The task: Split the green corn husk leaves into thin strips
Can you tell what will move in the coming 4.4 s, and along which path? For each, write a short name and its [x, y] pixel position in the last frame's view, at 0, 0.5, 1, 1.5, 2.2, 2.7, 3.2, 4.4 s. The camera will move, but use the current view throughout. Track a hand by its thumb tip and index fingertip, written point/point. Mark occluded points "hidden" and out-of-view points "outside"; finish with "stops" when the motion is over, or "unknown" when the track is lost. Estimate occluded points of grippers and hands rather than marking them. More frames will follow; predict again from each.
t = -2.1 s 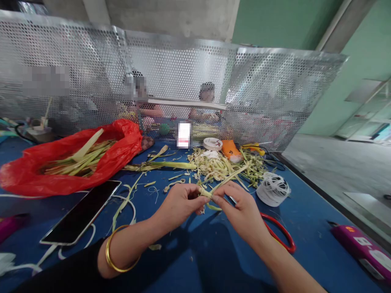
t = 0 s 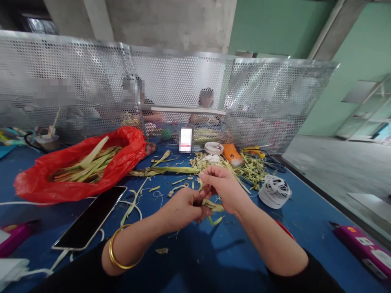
knotted green corn husk strips: [206, 203] [207, 202] [212, 214] [215, 214] [210, 195] [212, 197] [216, 206] [224, 222]
left hand: [210, 213]/[204, 218] [214, 211]/[208, 216] [224, 229]/[215, 231] [221, 226]/[211, 233] [215, 201]/[214, 206] [213, 195]/[208, 206] [219, 204]/[209, 217] [232, 225]/[226, 236]
right hand: [198, 176]/[205, 180] [195, 184]/[200, 187] [193, 181]/[197, 184] [203, 168]/[207, 175] [214, 190]/[210, 190] [215, 192]/[217, 195] [214, 187]/[219, 196] [209, 195]/[213, 201]

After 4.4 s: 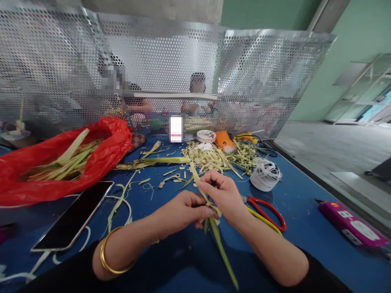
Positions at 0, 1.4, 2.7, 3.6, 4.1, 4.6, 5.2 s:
knotted green corn husk strips: [212, 211] [214, 222] [191, 177] [188, 174] [192, 177] [193, 182] [193, 185]
left hand: [220, 213]/[215, 224] [223, 226]/[216, 241] [197, 179]/[197, 179] [193, 174]/[191, 174] [193, 178]/[194, 175] [197, 178]/[195, 186] [198, 180]/[196, 185]
right hand: [197, 184]/[202, 190] [211, 170]/[210, 177] [196, 195]/[193, 191] [189, 202]/[193, 215] [205, 185]/[203, 181] [204, 189]/[205, 197] [205, 192]/[203, 199]

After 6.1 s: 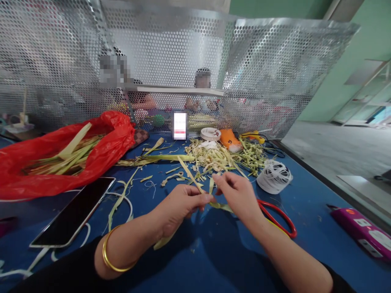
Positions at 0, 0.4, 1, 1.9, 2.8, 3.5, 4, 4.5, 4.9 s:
knotted green corn husk strips: [211, 199] [209, 200] [214, 206] [211, 209] [211, 200] [204, 186] [204, 185] [201, 181] [201, 185]
left hand: [216, 196]/[213, 204] [216, 207]/[211, 218] [221, 207]/[212, 224] [219, 214]/[213, 222] [217, 199]/[213, 204] [202, 180]/[203, 185] [206, 183]/[204, 183] [201, 178]/[204, 176] [204, 182]/[202, 181]
right hand: [213, 176]/[221, 193] [204, 193]/[205, 195] [206, 188]/[210, 192] [206, 190]/[208, 195] [210, 184]/[214, 189] [206, 192]/[208, 203] [204, 194]/[209, 205] [206, 192]/[208, 202] [203, 198]/[201, 208]

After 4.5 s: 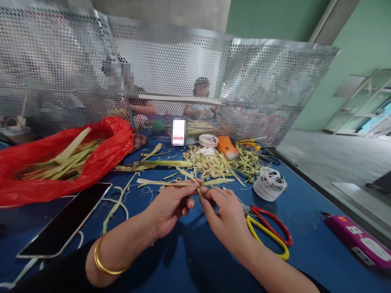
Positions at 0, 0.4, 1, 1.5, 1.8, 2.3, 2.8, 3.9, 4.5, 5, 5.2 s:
knotted green corn husk strips: [199, 188] [199, 192] [201, 191] [199, 194] [199, 191] [200, 190] [204, 189] [207, 187] [203, 192] [203, 199] [203, 208]
left hand: [199, 185]/[202, 183] [203, 189]/[200, 188] [202, 189]/[202, 190] [204, 192]/[200, 191] [202, 188]/[201, 190] [201, 188]/[202, 187] [201, 192]/[204, 197] [189, 176]/[202, 186] [205, 190]/[207, 186] [207, 197]/[207, 210] [212, 212]/[212, 225]
right hand: [204, 199]/[206, 209] [201, 205]/[199, 215] [208, 193]/[208, 200] [202, 202]/[202, 212] [204, 195]/[207, 208] [205, 193]/[206, 187] [205, 194]/[202, 195] [211, 188]/[208, 187] [212, 192]/[209, 195] [212, 195]/[205, 195] [206, 203]/[198, 199]

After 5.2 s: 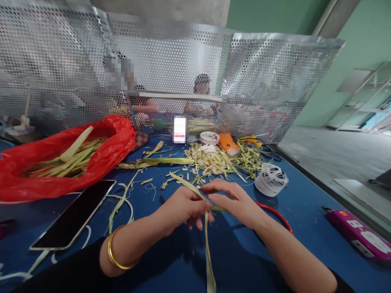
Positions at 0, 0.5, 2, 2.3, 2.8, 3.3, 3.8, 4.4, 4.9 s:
knotted green corn husk strips: [206, 203] [195, 194] [205, 191] [204, 187] [196, 186] [205, 192] [204, 190] [200, 185] [202, 191]
left hand: [215, 206]/[215, 218] [203, 185]/[204, 194] [210, 192]/[215, 190] [210, 190]/[208, 189] [202, 184]/[199, 186] [209, 197]/[211, 201] [209, 192]/[207, 201] [201, 182]/[199, 187] [201, 192]/[200, 190]
right hand: [209, 197]/[200, 194] [200, 216]/[195, 218] [214, 181]/[213, 187] [212, 181]/[211, 188] [202, 203]/[191, 197] [208, 188]/[210, 193] [209, 187]/[212, 196] [224, 189]/[211, 182] [208, 193]/[207, 190]

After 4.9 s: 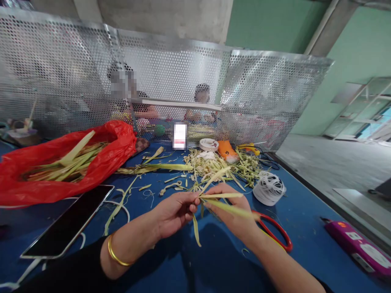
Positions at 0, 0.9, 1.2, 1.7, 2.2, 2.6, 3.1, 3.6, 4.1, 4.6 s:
knotted green corn husk strips: [200, 199] [206, 206] [206, 214] [201, 201] [202, 197] [205, 202] [211, 212] [214, 220] [213, 217] [212, 215]
left hand: [199, 199]/[199, 198] [210, 202]/[207, 209] [209, 209]/[209, 215] [205, 196]/[204, 202] [205, 202]/[201, 201] [207, 207]/[203, 214] [203, 217]/[206, 230] [212, 223]/[215, 233] [219, 226]/[214, 234] [215, 226]/[212, 230]
right hand: [207, 201]/[205, 198] [230, 185]/[228, 182] [238, 181]/[228, 187] [231, 179]/[219, 183] [215, 201]/[210, 206] [210, 205]/[209, 195] [208, 198]/[211, 203] [231, 178]/[232, 184] [219, 188]/[216, 187] [208, 201]/[211, 209]

